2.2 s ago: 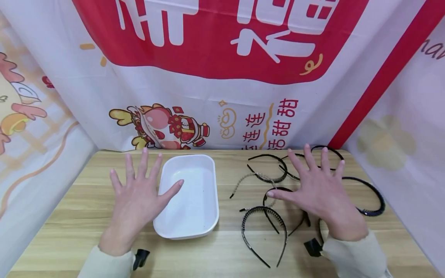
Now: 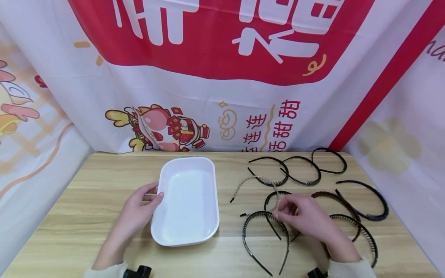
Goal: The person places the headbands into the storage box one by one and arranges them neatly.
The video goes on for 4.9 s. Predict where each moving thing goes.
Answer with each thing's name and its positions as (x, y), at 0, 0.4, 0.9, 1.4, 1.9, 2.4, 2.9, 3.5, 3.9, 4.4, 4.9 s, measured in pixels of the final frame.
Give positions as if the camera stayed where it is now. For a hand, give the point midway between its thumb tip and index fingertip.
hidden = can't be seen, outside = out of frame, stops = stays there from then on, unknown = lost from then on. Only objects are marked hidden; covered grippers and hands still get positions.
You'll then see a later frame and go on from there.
black toothed headband: (266, 240) (266, 240) (266, 240) (266, 240) (266, 240) (266, 240) (266, 240) (266, 240) (266, 240) (266, 238) (265, 230)

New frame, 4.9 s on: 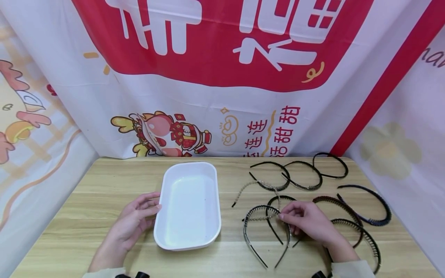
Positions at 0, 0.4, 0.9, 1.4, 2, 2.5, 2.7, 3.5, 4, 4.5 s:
black toothed headband: (266, 234) (265, 226) (261, 210) (249, 203) (236, 198) (221, 196) (215, 195) (196, 197) (191, 198) (189, 199)
right hand: (277, 216) (277, 210) (274, 199) (263, 193) (250, 187) (236, 188) (230, 187) (209, 187) (203, 186) (201, 188)

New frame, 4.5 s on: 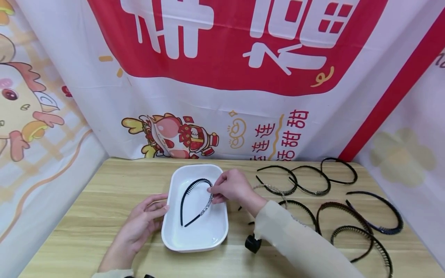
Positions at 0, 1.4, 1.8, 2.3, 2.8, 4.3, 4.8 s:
right hand: (208, 190) (206, 193) (209, 196) (213, 196) (208, 190) (261, 199) (269, 204)

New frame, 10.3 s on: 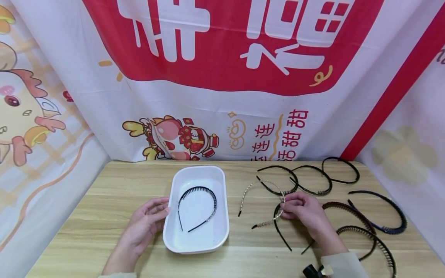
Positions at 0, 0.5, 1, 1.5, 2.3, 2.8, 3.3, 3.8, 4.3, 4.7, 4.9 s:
gold wavy headband with black tips: (262, 203) (262, 203) (263, 203) (263, 201) (258, 192) (240, 191) (224, 192) (213, 194) (202, 200) (199, 202) (197, 202)
right hand: (278, 201) (278, 201) (279, 200) (279, 197) (275, 183) (256, 180) (240, 179) (228, 178) (215, 180) (209, 182) (208, 182)

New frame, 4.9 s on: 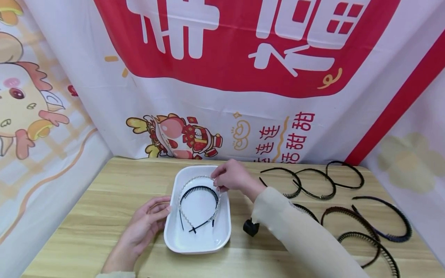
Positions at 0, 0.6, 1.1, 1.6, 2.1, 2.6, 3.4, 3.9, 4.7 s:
right hand: (211, 182) (209, 184) (212, 187) (210, 189) (210, 189) (211, 188) (213, 183) (232, 190) (262, 198)

